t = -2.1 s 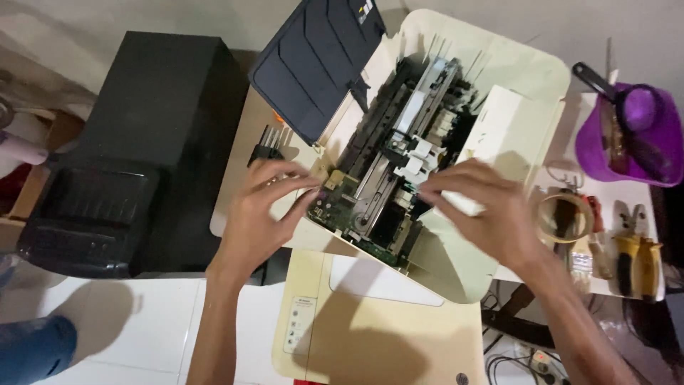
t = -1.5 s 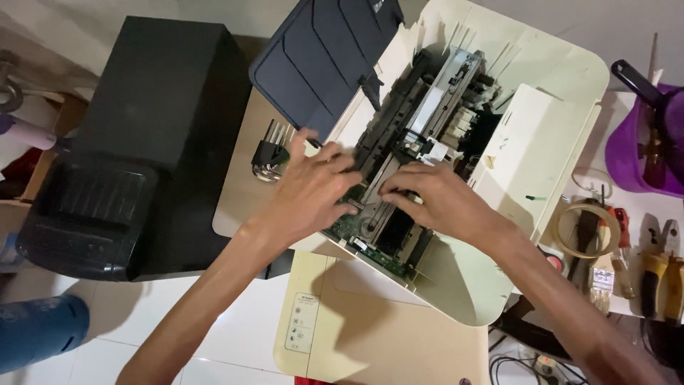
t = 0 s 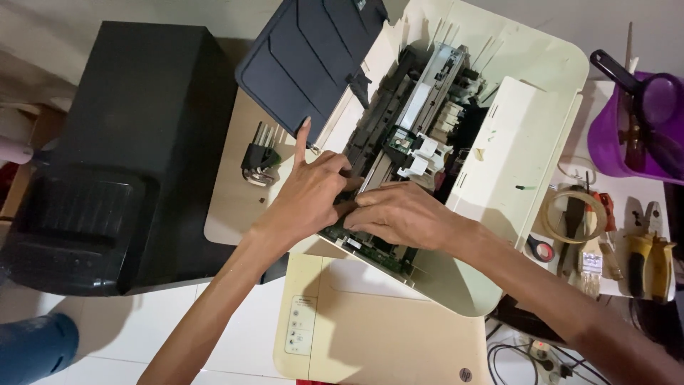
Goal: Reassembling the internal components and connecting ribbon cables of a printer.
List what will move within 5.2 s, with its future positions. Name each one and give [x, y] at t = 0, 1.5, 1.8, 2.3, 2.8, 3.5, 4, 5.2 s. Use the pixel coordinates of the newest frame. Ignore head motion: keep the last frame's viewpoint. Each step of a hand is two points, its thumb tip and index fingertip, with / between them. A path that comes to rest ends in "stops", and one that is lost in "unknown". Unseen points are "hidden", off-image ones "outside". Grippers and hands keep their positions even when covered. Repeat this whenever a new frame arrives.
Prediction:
left hand: [337, 196]/[341, 197] [353, 180]/[351, 181] [342, 180]/[350, 180] [346, 182]/[352, 181] [348, 181]/[354, 181] [341, 182]/[354, 179] [351, 183]/[352, 180] [361, 183]/[355, 181]
right hand: [353, 227]/[347, 231] [350, 227]/[362, 227] [345, 226]/[358, 225] [342, 229]/[352, 230] [360, 233]/[338, 222] [360, 232]/[342, 217] [352, 226]/[345, 227] [360, 237]/[357, 235]

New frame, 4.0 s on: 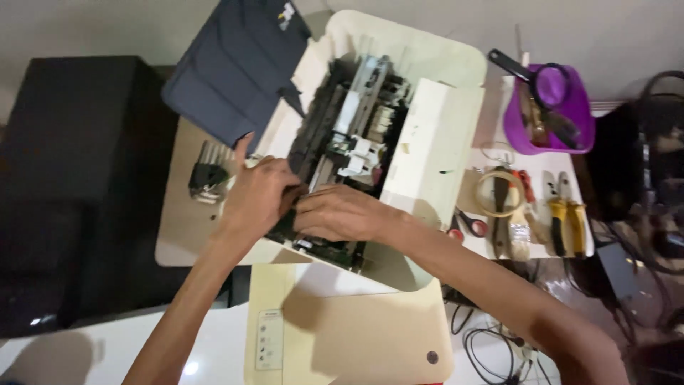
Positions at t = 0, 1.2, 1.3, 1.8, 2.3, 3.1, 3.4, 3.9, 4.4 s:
left hand: [297, 189]/[297, 186] [305, 187]/[299, 187] [304, 187]/[299, 188] [300, 187]/[302, 189] [299, 184]/[300, 187] [301, 185]/[297, 184] [305, 188]/[303, 187] [297, 185]/[300, 180] [270, 173]/[301, 150]
right hand: [299, 228]/[293, 229] [308, 237]/[306, 236] [308, 237]/[308, 236] [307, 230]/[291, 230] [308, 226]/[305, 224] [305, 229]/[304, 224] [307, 229]/[302, 230] [309, 231]/[304, 224] [312, 213]/[310, 211]

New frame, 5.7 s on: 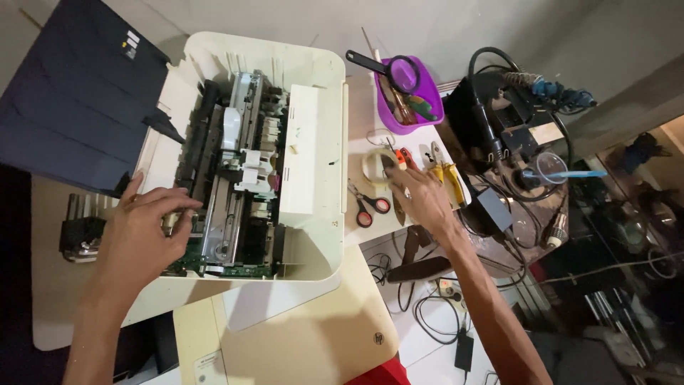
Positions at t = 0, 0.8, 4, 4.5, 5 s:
cream printer top cover: [286, 329] [286, 329] [278, 349] [275, 368] [275, 349]
roll of tan tape: [379, 166] [363, 148] stops
clear eyeglasses with dark arms: hidden hidden hidden [336, 335] [340, 149]
left hand: [185, 217]/[198, 205] [187, 217]/[195, 206] [231, 308]/[230, 297] [209, 317]/[212, 300] [191, 326]/[190, 312]
right hand: [393, 186]/[386, 170] [391, 180]/[397, 188] unknown

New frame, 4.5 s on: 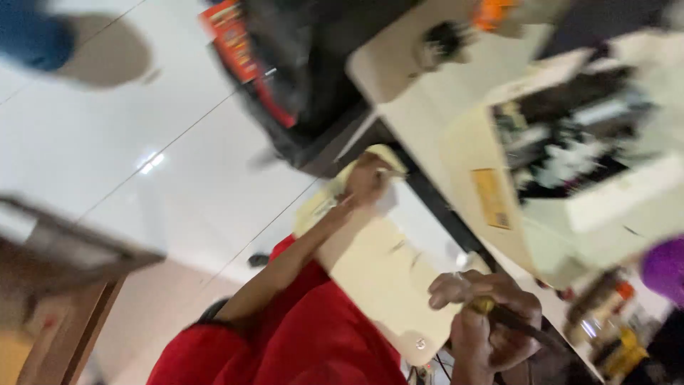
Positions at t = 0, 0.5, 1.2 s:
cream printer top cover: [383, 255] [407, 251] [424, 259]
clear eyeglasses with dark arms: [511, 319] [633, 233] [586, 210]
left hand: [380, 175]/[396, 170] [378, 165]/[390, 158] [405, 174]/[360, 169]
right hand: [476, 307]/[483, 294] [605, 260]/[617, 268] [503, 323]/[499, 326]

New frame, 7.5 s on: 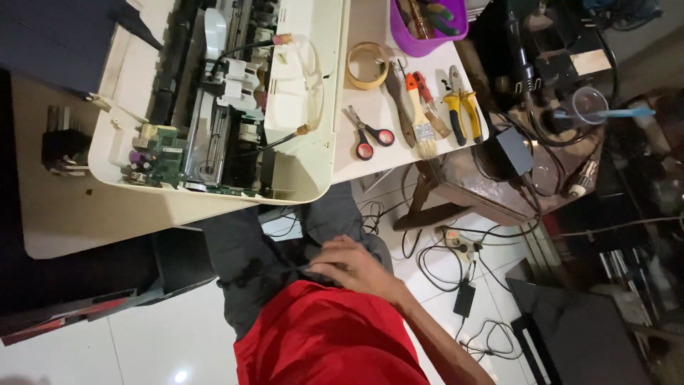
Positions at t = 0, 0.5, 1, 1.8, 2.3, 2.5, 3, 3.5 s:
right hand: [311, 266]/[306, 275] [518, 266]/[501, 273] [424, 254]/[422, 253] [395, 262]/[394, 264] [331, 139]/[328, 128] [262, 55]/[254, 20] [271, 42]/[281, 14] [207, 140]/[203, 94]

